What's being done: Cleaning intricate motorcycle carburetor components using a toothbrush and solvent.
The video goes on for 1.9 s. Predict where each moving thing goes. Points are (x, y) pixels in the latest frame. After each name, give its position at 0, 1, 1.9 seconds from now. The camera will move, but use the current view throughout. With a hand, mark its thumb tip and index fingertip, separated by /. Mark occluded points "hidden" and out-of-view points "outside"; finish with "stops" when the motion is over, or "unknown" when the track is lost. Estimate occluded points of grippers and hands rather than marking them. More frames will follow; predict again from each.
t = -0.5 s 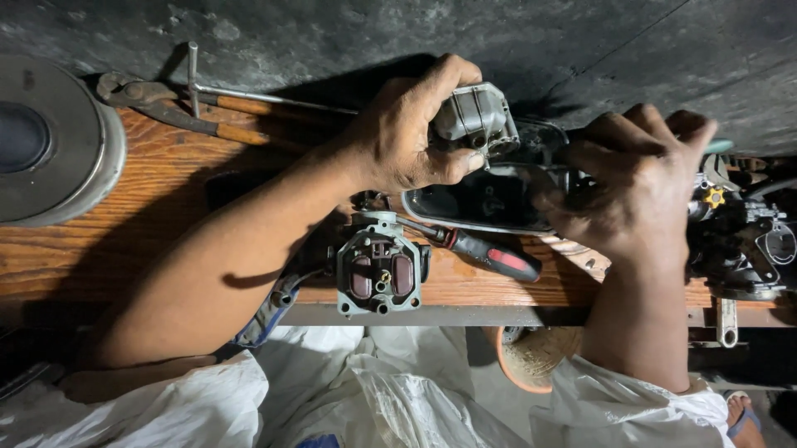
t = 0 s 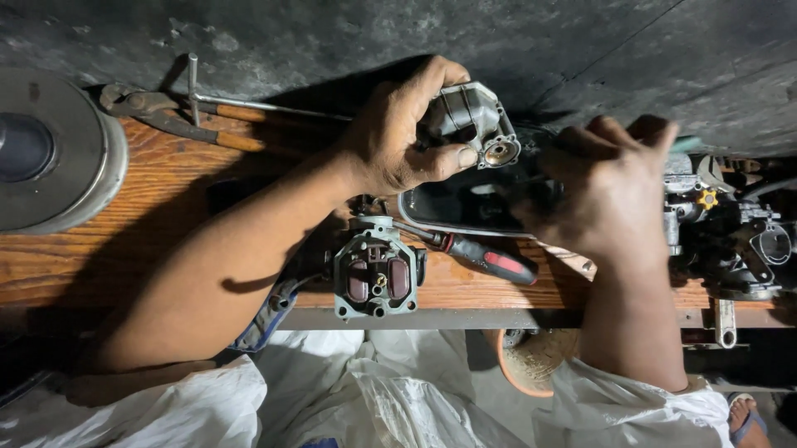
gray metal carburetor float bowl: (474, 122) (467, 120) (486, 150)
green toothbrush: (579, 169) (578, 166) (563, 179)
left hand: (469, 153)/(464, 99) (465, 161)/(463, 95) (463, 169)/(482, 144)
right hand: (513, 194)/(538, 174) (522, 154)/(568, 192) (513, 185)/(538, 139)

